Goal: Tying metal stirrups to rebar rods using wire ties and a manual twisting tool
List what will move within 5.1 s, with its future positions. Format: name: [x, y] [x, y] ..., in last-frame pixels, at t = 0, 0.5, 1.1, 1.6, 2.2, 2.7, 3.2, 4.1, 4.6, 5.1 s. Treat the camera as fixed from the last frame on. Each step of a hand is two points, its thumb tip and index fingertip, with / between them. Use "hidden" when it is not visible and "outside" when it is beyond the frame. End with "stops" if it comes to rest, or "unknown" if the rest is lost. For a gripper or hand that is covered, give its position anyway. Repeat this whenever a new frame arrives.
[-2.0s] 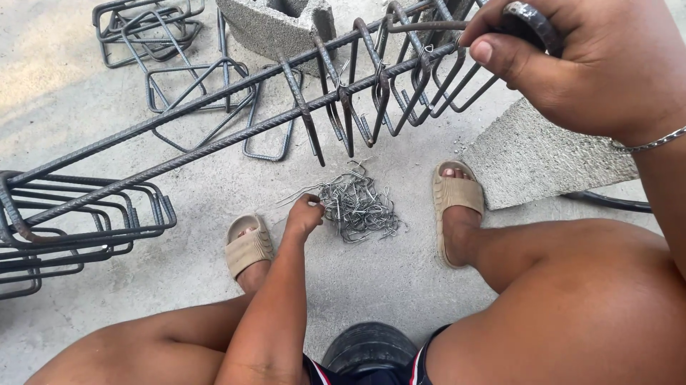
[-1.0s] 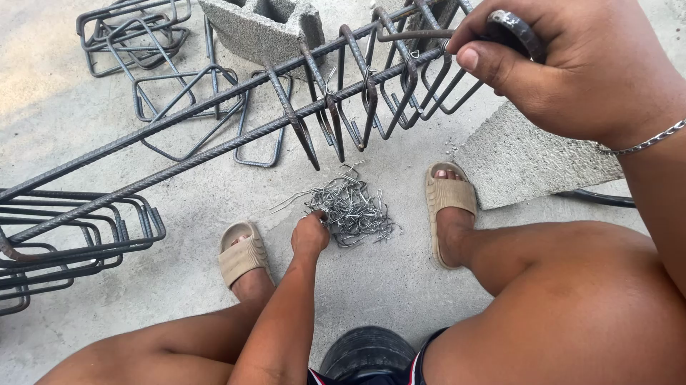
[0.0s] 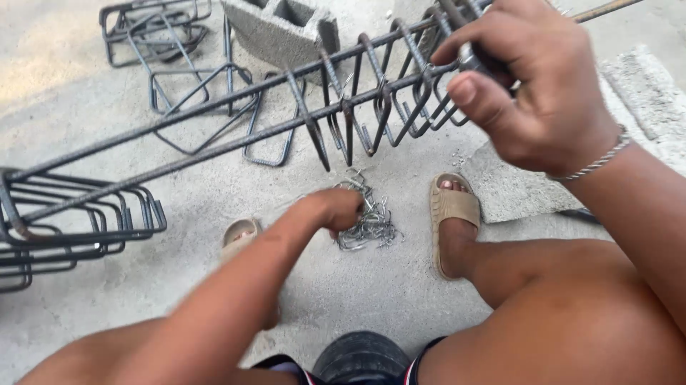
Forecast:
metal hook twisting tool: [456, 32] [391, 52] stops
thin wire tie: [362, 205] [341, 155] [351, 93] [356, 129] [346, 117] [343, 94] [369, 98] [360, 153] [382, 140] [373, 117]
left hand: [352, 223]/[348, 230] [343, 137]/[355, 139] [341, 90]/[347, 86] [338, 113]/[335, 97] [358, 133]/[358, 144] [360, 122]/[336, 126] [346, 141]/[331, 119] [348, 174]/[315, 180] [349, 156]/[332, 176] [339, 114]/[331, 142]
right hand: [442, 85]/[440, 64] [418, 127]/[412, 92] [371, 129]/[364, 106] [393, 129]/[388, 128] [359, 124]/[365, 91] [367, 72]/[357, 67] [409, 97]/[387, 94] [388, 156]/[404, 169] [419, 139]/[430, 158] [406, 127]/[433, 159]

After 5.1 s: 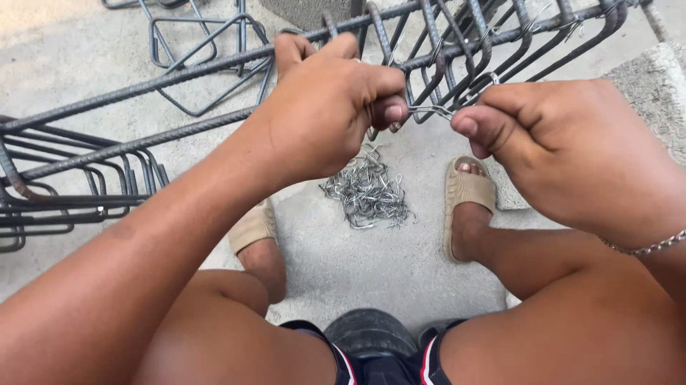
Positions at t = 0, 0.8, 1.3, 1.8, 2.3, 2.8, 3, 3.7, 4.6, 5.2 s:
thin wire tie: [431, 109] [435, 134] [409, 146] [431, 160] [477, 73] [489, 75] [492, 91] [482, 83] [439, 101] [455, 142]
left hand: [396, 103]/[382, 133] [425, 141]/[410, 154] [409, 144]/[396, 158] [410, 185]/[409, 174] [410, 125]/[416, 141] [433, 126]/[428, 142] [430, 132]/[430, 152] [417, 126]/[412, 131] [414, 120]/[429, 143] [438, 131]/[428, 178]
right hand: [465, 123]/[487, 159] [457, 139]/[453, 144] [439, 184]/[446, 179] [465, 163]/[464, 159] [505, 105]/[485, 70] [482, 103]/[458, 89] [493, 117]/[470, 111] [489, 90]/[497, 24] [469, 83]/[476, 96] [500, 117]/[478, 120]

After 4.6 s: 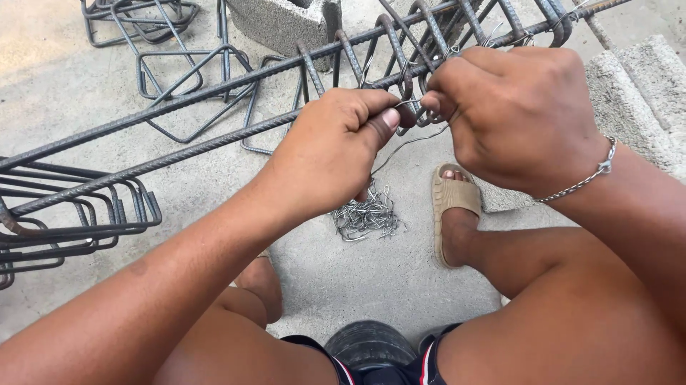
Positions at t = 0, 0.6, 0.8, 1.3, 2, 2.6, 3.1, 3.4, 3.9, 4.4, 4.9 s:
thin wire tie: [416, 104] [432, 142] [434, 133] [433, 68] [416, 74] [421, 78] [414, 95] [412, 110] [391, 98] [389, 80] [395, 83]
left hand: [393, 122]/[409, 144] [415, 131]/[408, 176] [415, 129]/[409, 171] [378, 87]/[377, 133] [381, 98]/[370, 77] [368, 98]/[362, 91] [366, 139]/[371, 140] [353, 150]/[391, 140] [352, 135]/[344, 135] [333, 125]/[322, 139] [331, 87]/[310, 58]
right hand: [443, 85]/[450, 98] [474, 116]/[453, 120] [457, 116]/[461, 98] [485, 68]/[515, 19] [440, 89]/[464, 83] [443, 79]/[475, 94] [439, 100]/[472, 102] [437, 118]/[469, 116] [439, 118]/[421, 103] [459, 70]/[447, 46] [459, 77]/[453, 78]

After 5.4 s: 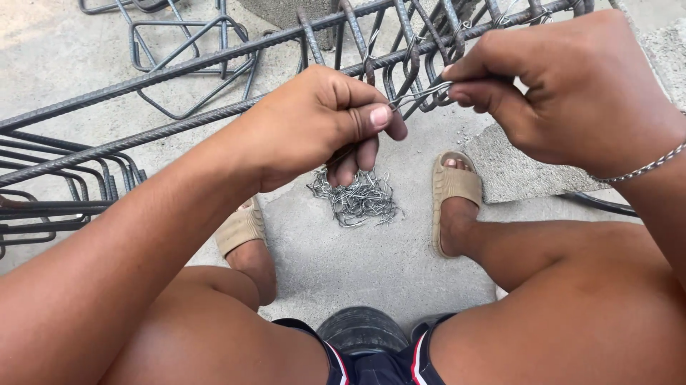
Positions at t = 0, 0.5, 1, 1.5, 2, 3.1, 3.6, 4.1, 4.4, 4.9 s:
metal hook twisting tool: [435, 36] [435, 36] [435, 36] [435, 36] [435, 36] outside [449, 19] [411, 42] [408, 42] [392, 44]
thin wire tie: [420, 95] [403, 145] [395, 120] [392, 128] [312, 117] [328, 76] [329, 70] [330, 70] [332, 69] [331, 63]
rectangular steel stirrup: [315, 51] [315, 51] [315, 51] [315, 51] [315, 51] [315, 51] [315, 51] [315, 51] [320, 78] [324, 70]
left hand: [387, 115]/[401, 141] [387, 154]/[386, 174] [363, 134]/[365, 149] [362, 159]/[354, 177] [283, 151]/[289, 173] [311, 107]/[318, 128] [314, 111]/[321, 134] [319, 134]/[318, 109] [317, 130]/[325, 126] [316, 115]/[331, 111]
right hand: [464, 86]/[460, 77] [423, 154]/[417, 157] [432, 122]/[436, 120] [421, 126]/[439, 123] [473, 66]/[476, 20] outside outside/[520, 16] [510, 13]/[482, 47] [515, 6]/[484, 41] [465, 71]/[450, 66]

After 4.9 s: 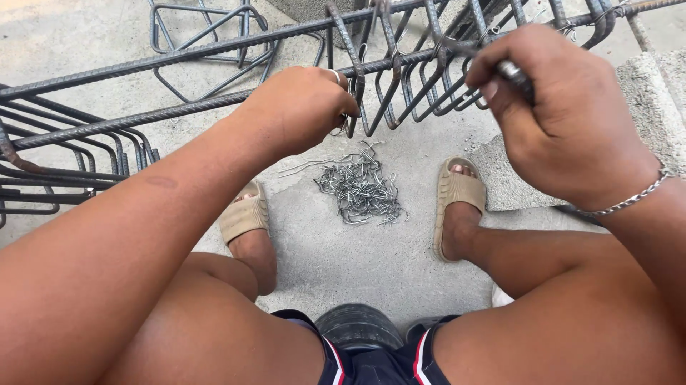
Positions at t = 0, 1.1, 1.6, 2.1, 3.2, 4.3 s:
metal hook twisting tool: [467, 49] [376, 81] [369, 77] [436, 86] [427, 117] [556, 38]
thin wire tie: [359, 64] [355, 94] [359, 100] [356, 89] [353, 90] [356, 120]
left hand: [339, 114]/[353, 112] [343, 123]/[354, 123] [350, 123]/[360, 129] [336, 130]/[350, 138] [329, 136]/[334, 145] [353, 137]/[352, 84]
right hand: [497, 84]/[483, 77] [406, 131]/[390, 122] [416, 120]/[394, 110] [480, 120]/[467, 113] [477, 162]/[459, 144] [596, 70]/[583, 75]

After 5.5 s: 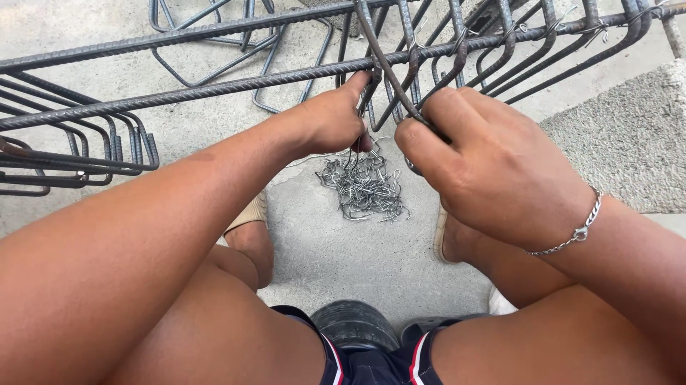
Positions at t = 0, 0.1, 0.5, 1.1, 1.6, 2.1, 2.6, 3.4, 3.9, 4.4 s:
metal hook twisting tool: [401, 94] [400, 93] [531, 4] hidden hidden outside [521, 22] [501, 43] stops
thin wire tie: [360, 112] [360, 110] hidden hidden hidden outside [279, 99] stops
left hand: [363, 134]/[364, 75] [358, 128]/[368, 74] [312, 26]/[329, 35] [330, 21]/outside [325, 10]/outside outside/[305, 4] [338, 47]/outside [373, 108]/outside [369, 100]/outside [369, 99]/outside
right hand: [427, 147]/[414, 137] [429, 147]/[413, 137] [548, 35]/[526, 34] outside [682, 8]/outside outside [561, 55]/[559, 46] [544, 68]/[532, 65] stops

